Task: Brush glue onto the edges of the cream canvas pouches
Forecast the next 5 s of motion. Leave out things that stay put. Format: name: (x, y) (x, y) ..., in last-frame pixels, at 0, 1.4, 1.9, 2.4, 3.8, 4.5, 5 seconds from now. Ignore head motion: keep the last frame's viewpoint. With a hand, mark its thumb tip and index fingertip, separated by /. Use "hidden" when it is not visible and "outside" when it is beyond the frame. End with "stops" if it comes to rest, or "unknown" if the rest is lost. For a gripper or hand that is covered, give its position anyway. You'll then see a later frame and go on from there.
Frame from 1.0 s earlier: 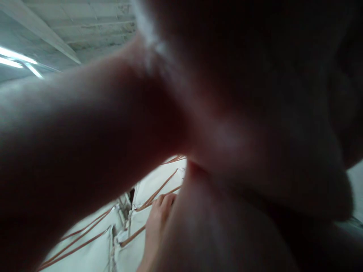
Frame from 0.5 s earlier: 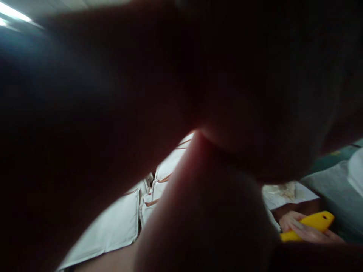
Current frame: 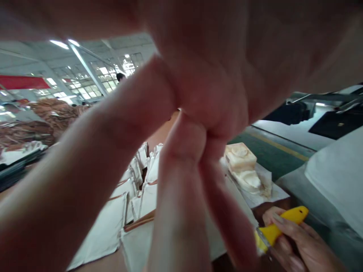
yellow-handled glue brush: hidden hidden hidden outside (340, 228) outside hidden
cream canvas pouch with brown trim: (142, 246) hidden hidden outside outside outside hidden

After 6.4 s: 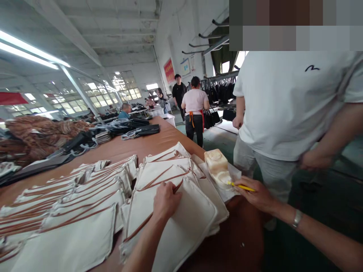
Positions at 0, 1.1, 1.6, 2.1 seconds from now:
yellow-handled glue brush: (237, 186) (239, 174) outside (317, 178)
cream canvas pouch with brown trim: (173, 227) hidden hidden outside
right hand: (238, 186)/(236, 186) (239, 164)/(237, 171) outside (322, 155)/(317, 168)

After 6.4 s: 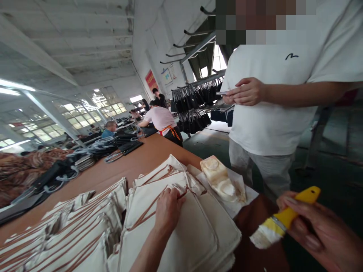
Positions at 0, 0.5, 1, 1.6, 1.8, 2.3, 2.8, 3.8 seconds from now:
yellow-handled glue brush: (285, 218) (297, 220) (311, 223) (240, 180) (237, 178) (255, 197) (226, 212) (272, 239)
cream canvas pouch with brown trim: (173, 234) outside outside (173, 248) (177, 247) outside outside hidden
left hand: (181, 199)/(180, 199) (154, 226)/(151, 232) (156, 228)/(154, 238) (172, 210)/(168, 209) (176, 212)/(172, 215) (188, 231)/(189, 230) (203, 254)/(202, 243) unknown

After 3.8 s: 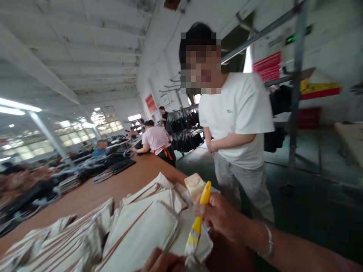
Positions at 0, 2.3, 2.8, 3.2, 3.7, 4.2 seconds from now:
yellow-handled glue brush: (199, 221) hidden (204, 153) (213, 187) (201, 208) (195, 213)
right hand: (192, 208)/(197, 216) (219, 20)/(215, 14) (210, 142)/(206, 135) (218, 174)/(215, 180) (199, 202)/(202, 206) (189, 210)/(191, 213)

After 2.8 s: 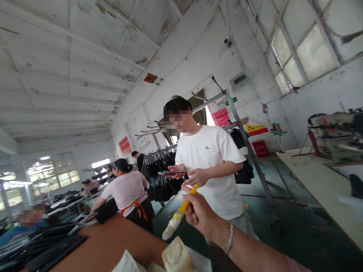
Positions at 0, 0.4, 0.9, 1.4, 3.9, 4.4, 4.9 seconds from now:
yellow-handled glue brush: (181, 211) (194, 264) outside outside hidden hidden outside
right hand: (185, 197)/(182, 187) (198, 240)/(196, 250) outside outside unknown

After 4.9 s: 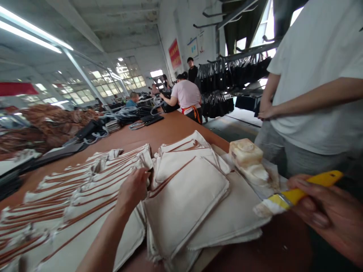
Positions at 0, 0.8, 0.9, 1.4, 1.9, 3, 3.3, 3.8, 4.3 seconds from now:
yellow-handled glue brush: (296, 195) outside (358, 179) outside outside (278, 162) (292, 171) (336, 175) outside
cream canvas pouch with brown trim: (99, 238) (124, 236) stops
cream canvas pouch with brown trim: (184, 202) (234, 233) (257, 258) outside outside (208, 228) (198, 217) (242, 254) outside
left hand: (149, 178)/(151, 176) (235, 185)/(232, 185) (259, 204)/(253, 204) (298, 247)/(288, 242) outside unknown
right hand: (299, 189)/(309, 199) outside (362, 165)/(349, 173) outside/(358, 194) outside (275, 163)/(273, 165) (292, 173)/(287, 174) (330, 176)/(320, 178) outside/(348, 192)

